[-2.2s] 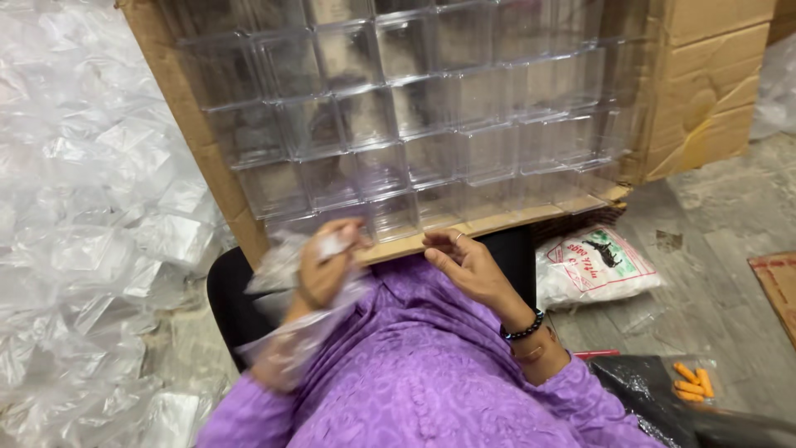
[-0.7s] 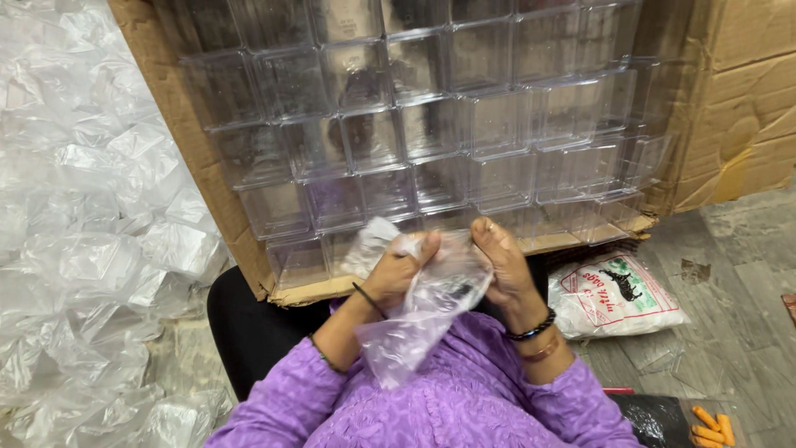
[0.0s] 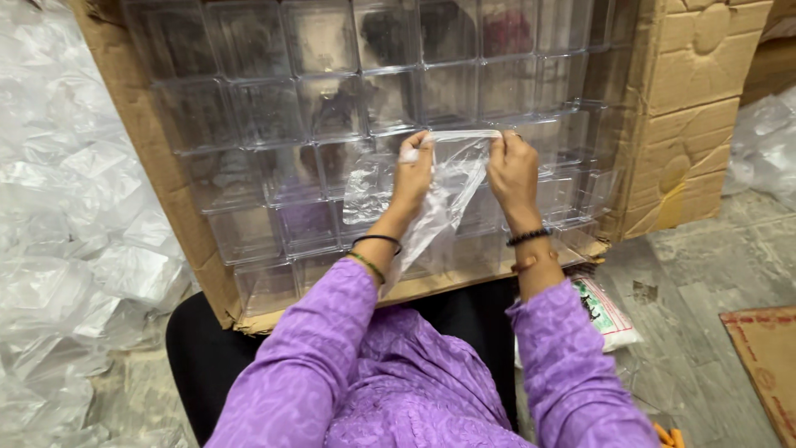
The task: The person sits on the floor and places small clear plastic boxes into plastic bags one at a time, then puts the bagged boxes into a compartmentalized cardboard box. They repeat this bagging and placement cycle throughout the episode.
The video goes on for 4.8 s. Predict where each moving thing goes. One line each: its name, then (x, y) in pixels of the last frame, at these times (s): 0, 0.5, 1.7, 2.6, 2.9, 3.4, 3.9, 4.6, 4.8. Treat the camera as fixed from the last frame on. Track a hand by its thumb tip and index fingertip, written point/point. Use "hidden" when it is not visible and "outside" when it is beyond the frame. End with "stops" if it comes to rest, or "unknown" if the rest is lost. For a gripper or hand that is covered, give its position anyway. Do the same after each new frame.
bunch of clear plastic bags: (371, 197) (323, 232) (190, 347) (263, 291) (284, 293) (354, 283) (402, 251) (405, 308) (405, 332)
clear plastic bag: (445, 193) (382, 248) (40, 287) hidden hidden hidden hidden hidden hidden
clear plastic bag: hidden hidden hidden (328, 363) (334, 363) (352, 337) (483, 179) (499, 280) (485, 327)
small clear plastic box: (454, 162) (381, 266) (42, 291) hidden hidden hidden hidden hidden hidden
small clear plastic box: hidden hidden hidden hidden hidden (507, 163) (507, 163) (513, 286) (491, 330)
left hand: (428, 141)/(428, 139) (383, 200)/(396, 204) (142, 261)/(178, 233) (344, 271)/(339, 294) (353, 279)/(355, 292) (406, 317)/(417, 321) (466, 185)/(467, 190) (473, 274)/(477, 280) (459, 306)/(455, 325)
right hand: (496, 136)/(499, 146) (460, 195)/(461, 201) (295, 282)/(299, 264) (374, 278)/(370, 273) (382, 272)/(378, 280) (446, 271)/(440, 289) (558, 207)/(554, 195) (544, 299)/(533, 297) (508, 334)/(498, 337)

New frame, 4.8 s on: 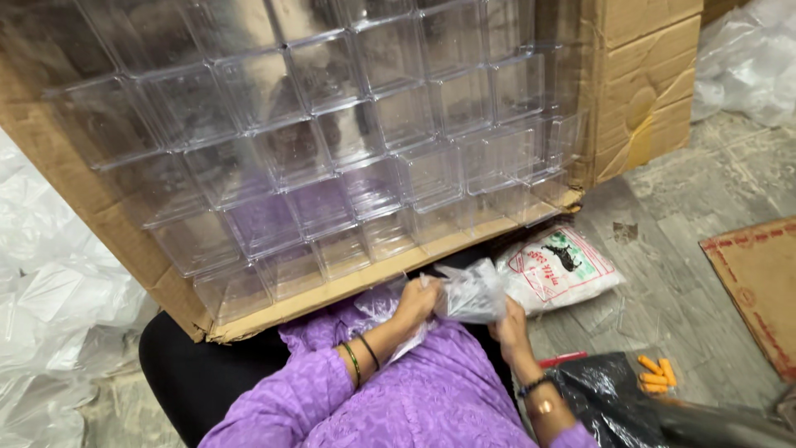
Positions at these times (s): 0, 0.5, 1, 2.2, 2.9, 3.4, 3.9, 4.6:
bunch of clear plastic bags: (392, 311) (347, 366) (113, 403) (215, 371) (235, 361) (259, 343) (218, 374) (237, 363)
clear plastic bag: (470, 292) (435, 361) (30, 353) hidden hidden hidden hidden hidden
small clear plastic box: (471, 296) (432, 379) (24, 357) hidden hidden hidden hidden hidden
small clear plastic box: (489, 162) (489, 162) (489, 162) (489, 162) (483, 156) (338, 280) (319, 301) (324, 307)
left hand: (442, 277)/(440, 296) (408, 334)/(434, 347) outside/(38, 345) (302, 290)/(303, 279) (334, 300)/(338, 294) (347, 313)/(335, 236) (337, 342)/(317, 267) (297, 344)/(301, 271)
right hand: (493, 295)/(485, 300) (393, 349)/(390, 345) (461, 179)/(522, 128) (462, 186)/(513, 141) (459, 163)/(504, 115) (350, 332)/(364, 247) (335, 353)/(347, 276) (340, 374)/(344, 285)

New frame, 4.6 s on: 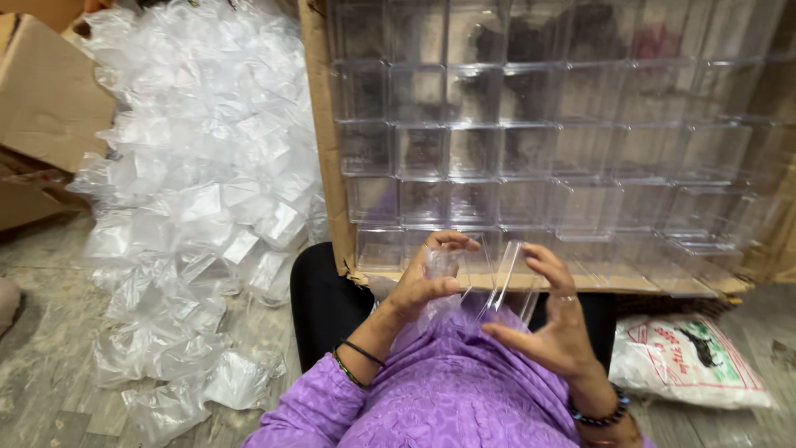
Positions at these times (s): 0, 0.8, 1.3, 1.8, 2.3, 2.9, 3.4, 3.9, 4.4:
bunch of clear plastic bags: (404, 292) (356, 296) (363, 299) (387, 299) (370, 330) (363, 316) (356, 320) (342, 324) (330, 337)
small clear plastic box: (488, 276) (450, 269) (457, 284) (437, 262) (470, 260) (465, 257) (465, 257) (432, 255) (439, 256)
small clear plastic box: (587, 209) (587, 209) (587, 209) (587, 209) (587, 209) (579, 205) (520, 257) (492, 259) (499, 255)
left hand: (462, 294)/(470, 245) (458, 305)/(454, 246) (465, 335)/(462, 262) (440, 268)/(435, 219) (465, 293)/(438, 254) (450, 273)/(430, 257) (442, 276)/(431, 269) (419, 272)/(407, 266) (392, 268)/(382, 263)
right hand: (483, 336)/(520, 261) (463, 316)/(489, 260) (463, 334)/(490, 268) (458, 309)/(470, 245) (458, 298)/(487, 261) (547, 212)/(599, 181) (496, 271)/(533, 240) (466, 270)/(498, 241) (590, 273)/(610, 266)

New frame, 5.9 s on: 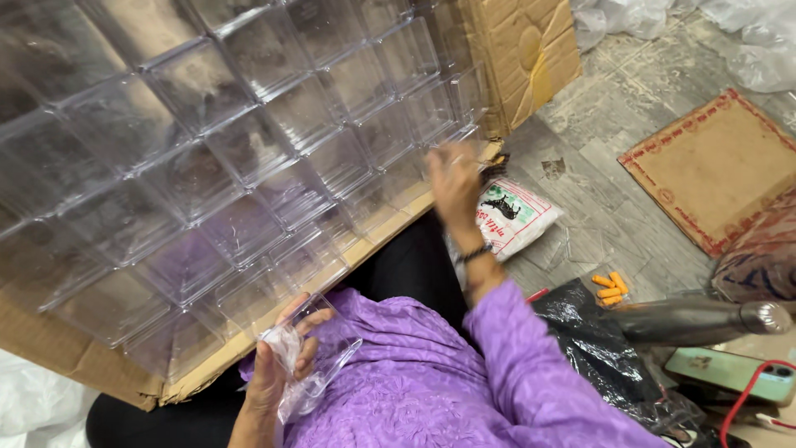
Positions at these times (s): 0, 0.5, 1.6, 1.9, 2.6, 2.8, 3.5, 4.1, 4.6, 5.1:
bunch of clear plastic bags: (298, 373) (311, 359) (229, 384) (258, 389) (244, 428) (229, 348) (272, 240) (183, 334) (239, 332) (293, 355)
small clear plastic box: (466, 100) (465, 100) (313, 307) (302, 325) (329, 326) (407, 262) (447, 200) hidden hidden hidden
left hand: (259, 343)/(305, 294) (279, 325)/(322, 284) (346, 351)/(304, 266) (307, 333)/(296, 279) (333, 358)/(316, 307) (346, 268)/(320, 249) (347, 183)/(349, 172) (237, 243)/(240, 236) (332, 265)/(330, 261) (396, 313)/(377, 298)
right hand: (432, 159)/(439, 152) (449, 116)/(476, 98) (348, 348)/(332, 278) (341, 385)/(316, 308) (352, 341)/(341, 270) (411, 265)/(424, 209) (449, 202)/(470, 177) (390, 172)/(414, 151) (390, 257)/(382, 246) (526, 264)/(531, 263)

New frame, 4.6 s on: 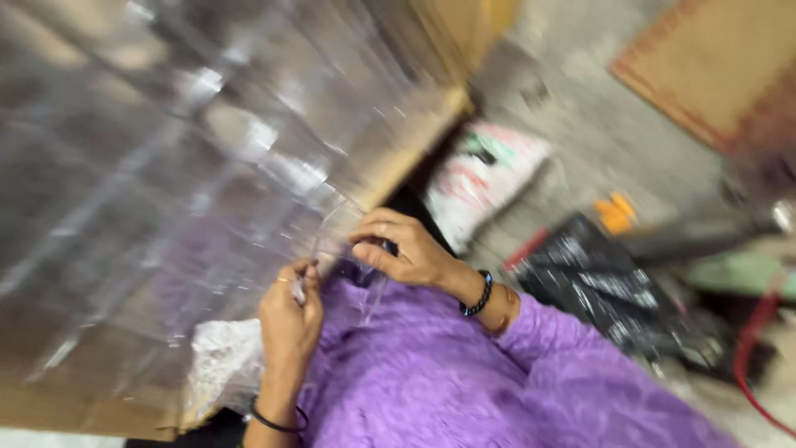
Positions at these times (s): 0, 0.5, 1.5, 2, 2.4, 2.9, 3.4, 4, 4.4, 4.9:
bunch of clear plastic bags: (230, 361) (294, 367) (292, 389) (353, 280) (402, 212) (358, 254) (288, 375) (279, 415) (292, 392) (307, 369)
white printed packet of bags: (479, 180) (479, 180) (517, 139) (521, 126) (495, 151) (499, 167) stops
clear square plastic lid: hidden hidden (469, 190) (469, 190) (434, 211) (377, 244) (293, 293) (281, 303) hidden hidden
clear square plastic lid: hidden hidden (493, 256) (493, 256) (473, 240) (440, 214) (393, 177) (363, 263) stops
left hand: (311, 270)/(308, 265) (390, 300)/(370, 287) (392, 318)/(381, 310) (440, 244)/(444, 234) (455, 212)/(455, 206) (423, 215)/(411, 212) (240, 310)/(253, 320) (269, 324)/(286, 327) (309, 297)/(318, 300) (357, 280)/(356, 281)
right hand: (366, 249)/(355, 238) (521, 212)/(527, 210) (546, 118)/(536, 122) (554, 93)/(549, 100) (508, 140)/(502, 134) (481, 276)/(483, 273) (383, 201)/(375, 182) (350, 196)/(339, 182) (339, 337)/(327, 262) (349, 195)/(364, 141)

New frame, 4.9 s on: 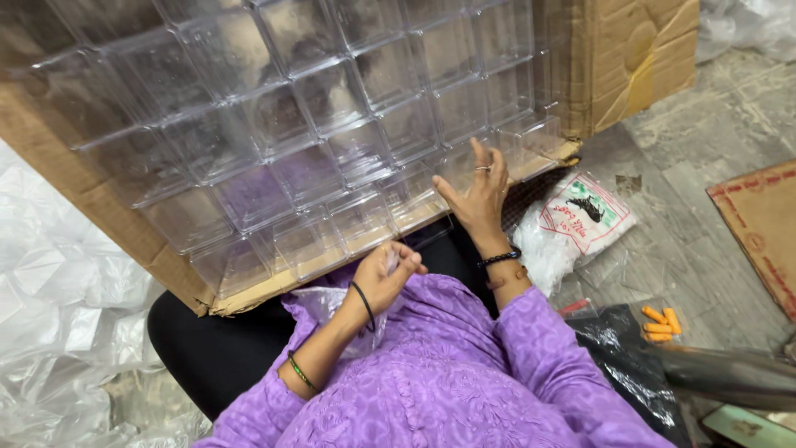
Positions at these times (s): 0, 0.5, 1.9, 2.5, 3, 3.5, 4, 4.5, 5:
bunch of clear plastic bags: (336, 311) (330, 322) (298, 320) (317, 173) (285, 304) (303, 339) (288, 333) (333, 344) (301, 320)
small clear plastic box: hidden hidden hidden (410, 153) (377, 242) (339, 270) (349, 271) (359, 294) (321, 322)
clear square plastic lid: (433, 236) (433, 236) (433, 236) (422, 262) (408, 272) (377, 254) (378, 260) (367, 277) hidden
left hand: (415, 257)/(411, 258) (385, 264)/(383, 260) (371, 259)/(357, 230) (404, 168)/(404, 166) (367, 251)/(357, 250) (351, 295)/(332, 220) (373, 313)/(351, 239) (344, 252)/(382, 244) (310, 255)/(328, 246)
right hand: (439, 182)/(479, 142) (453, 174)/(496, 132) (454, 225)/(474, 180) (435, 247)/(459, 237) (421, 267)/(438, 255) (370, 291)/(390, 239) (376, 316)/(392, 245) (386, 328)/(373, 265) (411, 216)/(442, 193)

